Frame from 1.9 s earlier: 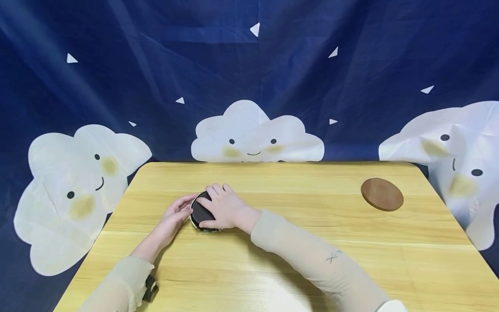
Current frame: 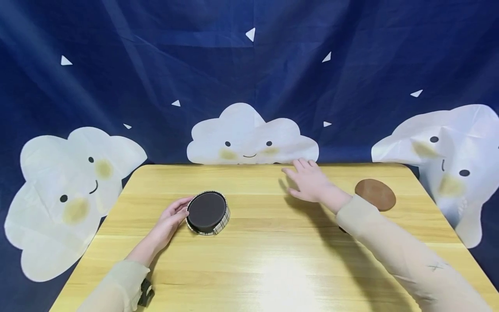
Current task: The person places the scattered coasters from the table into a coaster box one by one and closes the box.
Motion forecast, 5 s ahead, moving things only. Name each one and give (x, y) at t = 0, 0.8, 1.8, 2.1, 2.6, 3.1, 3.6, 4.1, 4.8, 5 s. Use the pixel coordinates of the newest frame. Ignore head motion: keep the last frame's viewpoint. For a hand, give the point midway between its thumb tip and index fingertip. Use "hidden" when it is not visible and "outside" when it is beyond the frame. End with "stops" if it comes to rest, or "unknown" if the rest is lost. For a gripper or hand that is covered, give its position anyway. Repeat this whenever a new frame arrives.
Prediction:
brown round coaster: (375, 194) (375, 194) (374, 192) (374, 192) (373, 192) (373, 192) (369, 192) (354, 189) (331, 186) (322, 185)
right hand: (284, 180) (327, 178) (359, 186) (359, 187) (358, 188) (358, 189) (353, 189) (340, 186) (317, 185) (308, 185)

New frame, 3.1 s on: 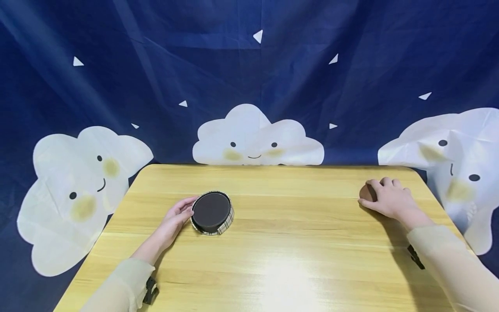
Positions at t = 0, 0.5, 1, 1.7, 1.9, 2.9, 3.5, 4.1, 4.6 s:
brown round coaster: (380, 195) (375, 195) (360, 192) (336, 188) (328, 187) (277, 185) (251, 190) (227, 198) (215, 204)
right hand: (364, 192) (359, 192) (345, 188) (322, 187) (313, 187) (261, 185) (234, 193) (211, 202) (199, 207)

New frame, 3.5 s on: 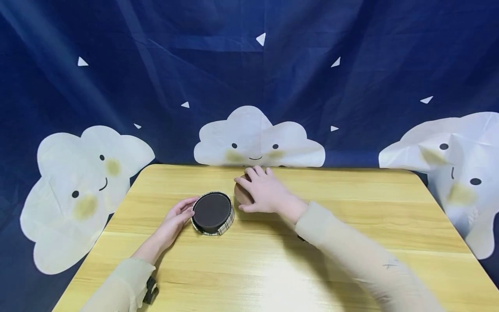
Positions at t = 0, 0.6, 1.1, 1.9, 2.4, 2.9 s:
brown round coaster: (252, 191) (228, 199) (216, 204) (211, 211) stops
right hand: (235, 194) (212, 202) (200, 208) (194, 215) stops

